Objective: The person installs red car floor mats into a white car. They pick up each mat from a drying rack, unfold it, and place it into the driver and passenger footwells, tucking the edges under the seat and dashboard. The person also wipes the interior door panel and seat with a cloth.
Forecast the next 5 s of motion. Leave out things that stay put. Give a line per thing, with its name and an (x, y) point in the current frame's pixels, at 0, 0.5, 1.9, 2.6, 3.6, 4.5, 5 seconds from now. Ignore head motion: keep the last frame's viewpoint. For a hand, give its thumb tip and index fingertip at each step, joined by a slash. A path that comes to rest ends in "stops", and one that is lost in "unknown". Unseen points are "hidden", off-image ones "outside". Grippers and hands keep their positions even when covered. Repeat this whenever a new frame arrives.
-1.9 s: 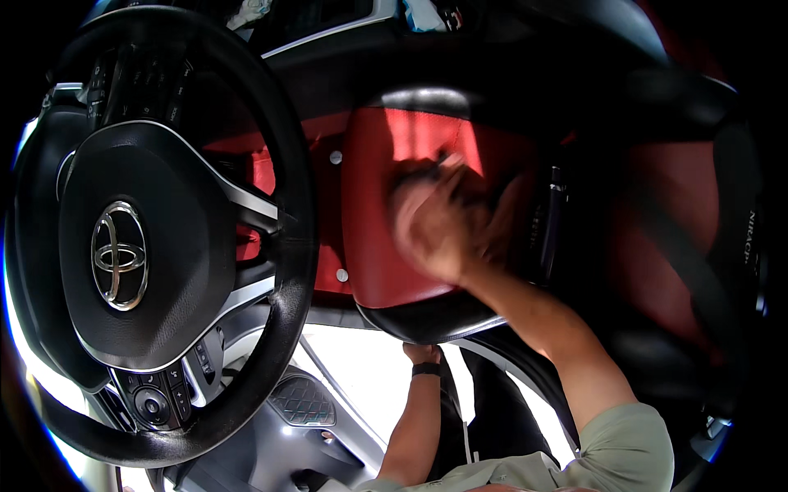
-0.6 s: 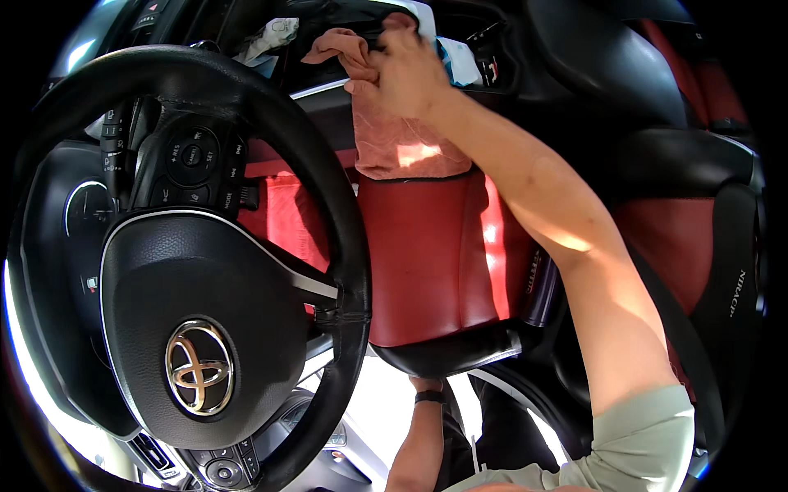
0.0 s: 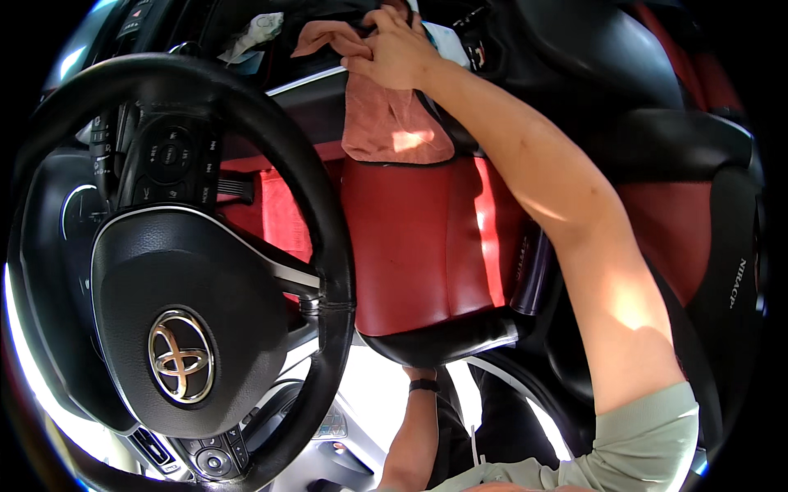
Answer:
pink cleaning cloth with dark trim: (384, 108) (385, 111) (449, 270) stops
purple thermos with silver lid: (532, 266) (532, 266) (520, 244) (510, 245) (516, 214) outside outside
blue and white wipes packet: (448, 46) (448, 46) (448, 46) (448, 46) (450, 56) (399, 3) (391, 24)
black key fob with red cartoon charm: (478, 54) (478, 54) (478, 54) (478, 54) (431, 14) outside (339, 18)
left hand: (410, 345)/(405, 336) (405, 341)/(404, 333) (396, 333)/(391, 329) (448, 353)/(440, 341) (432, 32)/(419, 34) outside/(356, 2) (361, 30)/(358, 47)
right hand: (346, 68)/(356, 45) (353, 82)/(355, 59) (497, 243)/(543, 212) (488, 253)/(521, 210) (496, 240)/(535, 185) (447, 42)/(496, 7) (439, 43)/(488, 7)

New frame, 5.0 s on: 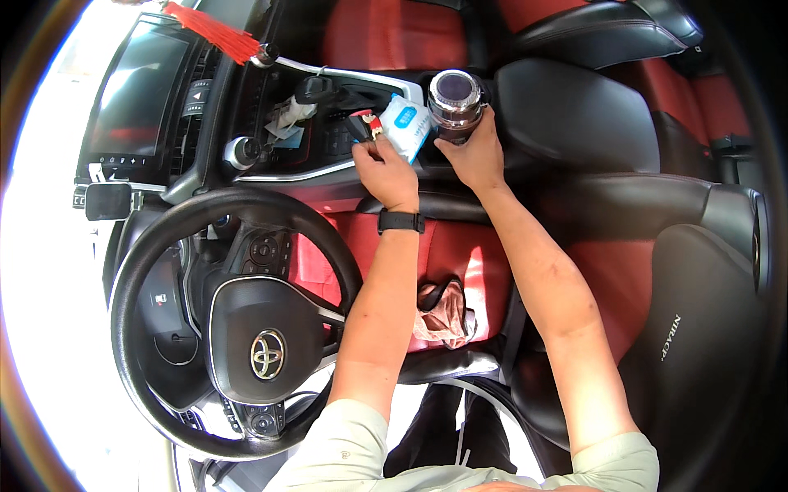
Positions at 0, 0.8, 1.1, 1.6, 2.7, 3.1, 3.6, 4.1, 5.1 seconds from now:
pink cleaning cloth with dark trim: (441, 312) (441, 312) (441, 312) (441, 312) (441, 312) (441, 312) (404, 249) (434, 323) (394, 323)
blue and white wipes packet: (404, 127) (375, 148) (376, 161) (311, 149) (310, 143) (310, 143) (310, 143) (310, 143) hidden
black key fob with red cartoon charm: (364, 125) (328, 159) (345, 179) (365, 201) hidden hidden hidden hidden hidden
left hand: (381, 134)/(379, 147) (341, 164)/(348, 165) (359, 184)/(364, 181) (377, 211)/(386, 208) (408, 42)/(405, 41) (400, 249)/(392, 240) (410, 236)/(384, 217) (451, 321)/(430, 294) (407, 312)/(398, 293)
right hand: (441, 140)/(482, 103) (445, 143)/(480, 108) (387, 166)/(410, 150) (348, 147)/(353, 135) (473, 276)/(474, 258) (478, 275)/(480, 255) (479, 269)/(482, 250) (467, 273)/(469, 251) (468, 342)/(473, 330)

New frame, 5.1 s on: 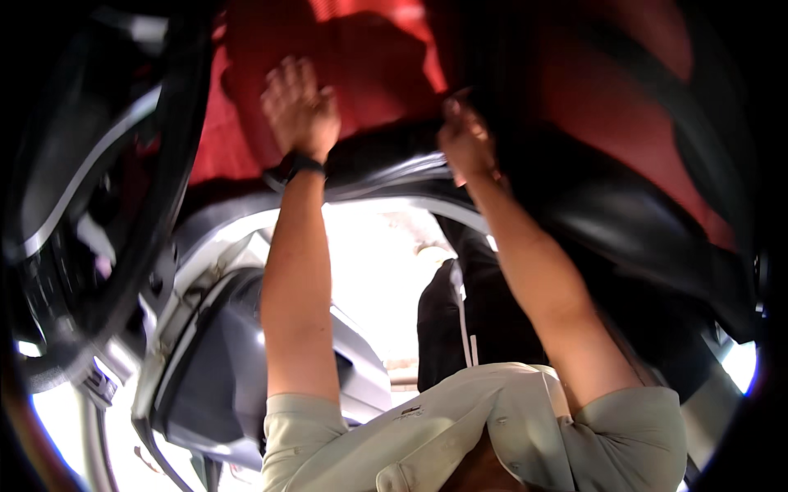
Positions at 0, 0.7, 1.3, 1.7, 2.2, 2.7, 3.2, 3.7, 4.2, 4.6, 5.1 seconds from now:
pink cleaning cloth with dark trim: (302, 105) (369, 357) (444, 194) (348, 190) (419, 186) (413, 196) (453, 197) (442, 219) (442, 216) (453, 238) (449, 250)
left hand: (324, 94)/(304, 69) (372, 352)/(376, 340) (449, 341)/(443, 333) (463, 332)/(458, 323) (465, 330)/(464, 322) (464, 326)/(463, 318) (470, 328)/(470, 321) (469, 323)/(469, 316) (413, 243)/(409, 232) (417, 167)/(430, 155) (431, 164)/(426, 148)
right hand: (425, 130)/(429, 114) (384, 362)/(372, 346) (431, 186)/(421, 169) (350, 190)/(330, 178) (424, 197)/(421, 186) (410, 192)/(405, 187) (432, 166)/(424, 154) (435, 204)/(426, 197) (434, 197)/(431, 187) (452, 223)/(451, 205) (451, 231)/(453, 219)

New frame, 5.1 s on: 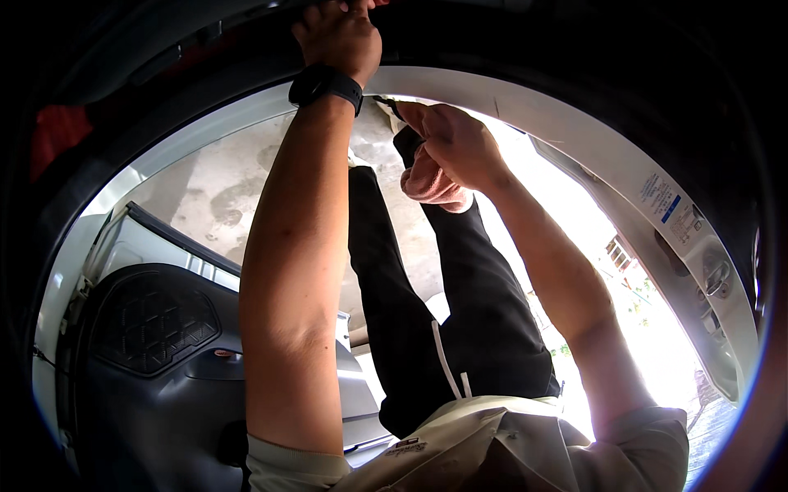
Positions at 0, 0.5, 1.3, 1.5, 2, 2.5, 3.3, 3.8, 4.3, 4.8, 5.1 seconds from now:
pink cleaning cloth with dark trim: (431, 170) (423, 159) (411, 124) (408, 106) (417, 95) (411, 96) (407, 95) (404, 96) (406, 95) (273, 83) (351, 85)
left hand: (376, 27)/(363, 5) (343, 34)/(369, 2) (344, 3)/(329, 11) (332, 10)/(322, 17) (336, 7)/(327, 3) (332, 26)/(336, 12) (340, 35)/(338, 20) (335, 17)/(329, 16) (339, 24)/(335, 17) (178, 92)/(160, 74) (173, 102)/(160, 80)
right hand: (429, 136)/(426, 116) (430, 138)/(423, 105) (404, 98)/(392, 59) (368, 61)/(365, 38) (370, 50)/(354, 37) (371, 61)/(363, 51) (356, 45)/(358, 32) (366, 55)/(356, 34) (372, 48)/(359, 31) (252, 82)/(242, 54) (324, 106)/(302, 54)

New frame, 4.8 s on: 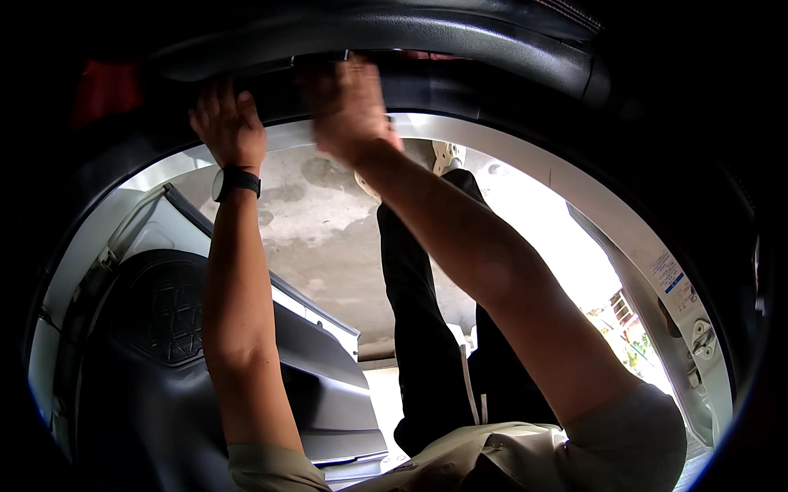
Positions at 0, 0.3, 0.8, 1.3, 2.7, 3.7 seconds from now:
pink cleaning cloth with dark trim: (345, 108) (418, 127) (361, 127) (366, 191) (315, 94) (313, 104)
left hand: (248, 95)/(230, 71) (242, 104)/(229, 77) (245, 100)/(234, 71) (406, 217)/(384, 187) (314, 94)/(293, 75) (308, 113)/(297, 90)
right hand: (325, 103)/(319, 72) (388, 140)/(380, 88) (356, 137)/(333, 102) (376, 238)/(354, 198) (492, 230)/(473, 203) (536, 295)/(527, 289)

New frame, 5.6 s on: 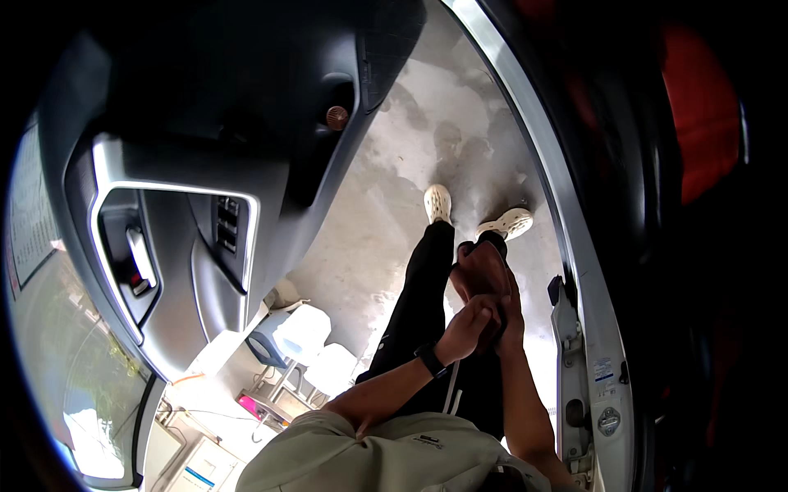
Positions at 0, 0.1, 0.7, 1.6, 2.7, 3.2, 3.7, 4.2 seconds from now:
pink cleaning cloth with dark trim: (480, 283) (466, 283) (256, 220) (223, 308) (136, 228) (185, 376) (449, 465) (423, 449)
white car door with black inner panel: (172, 215) (172, 215) (205, 200) (171, 287) (160, 268) (169, 205) (205, 427) hidden
left hand: (489, 310)/(497, 302) (473, 321)/(477, 302) (254, 302)/(233, 286) (255, 348)/(239, 340) (163, 363)/(161, 365) (154, 355)/(151, 355) (402, 394)/(410, 376) outside
right hand: (503, 300)/(502, 278) (486, 297)/(472, 289) (259, 277)/(259, 263) (209, 286)/(198, 279) (122, 217)/(105, 194) (203, 391)/(211, 381) (447, 470)/(445, 460) (432, 453)/(431, 448)

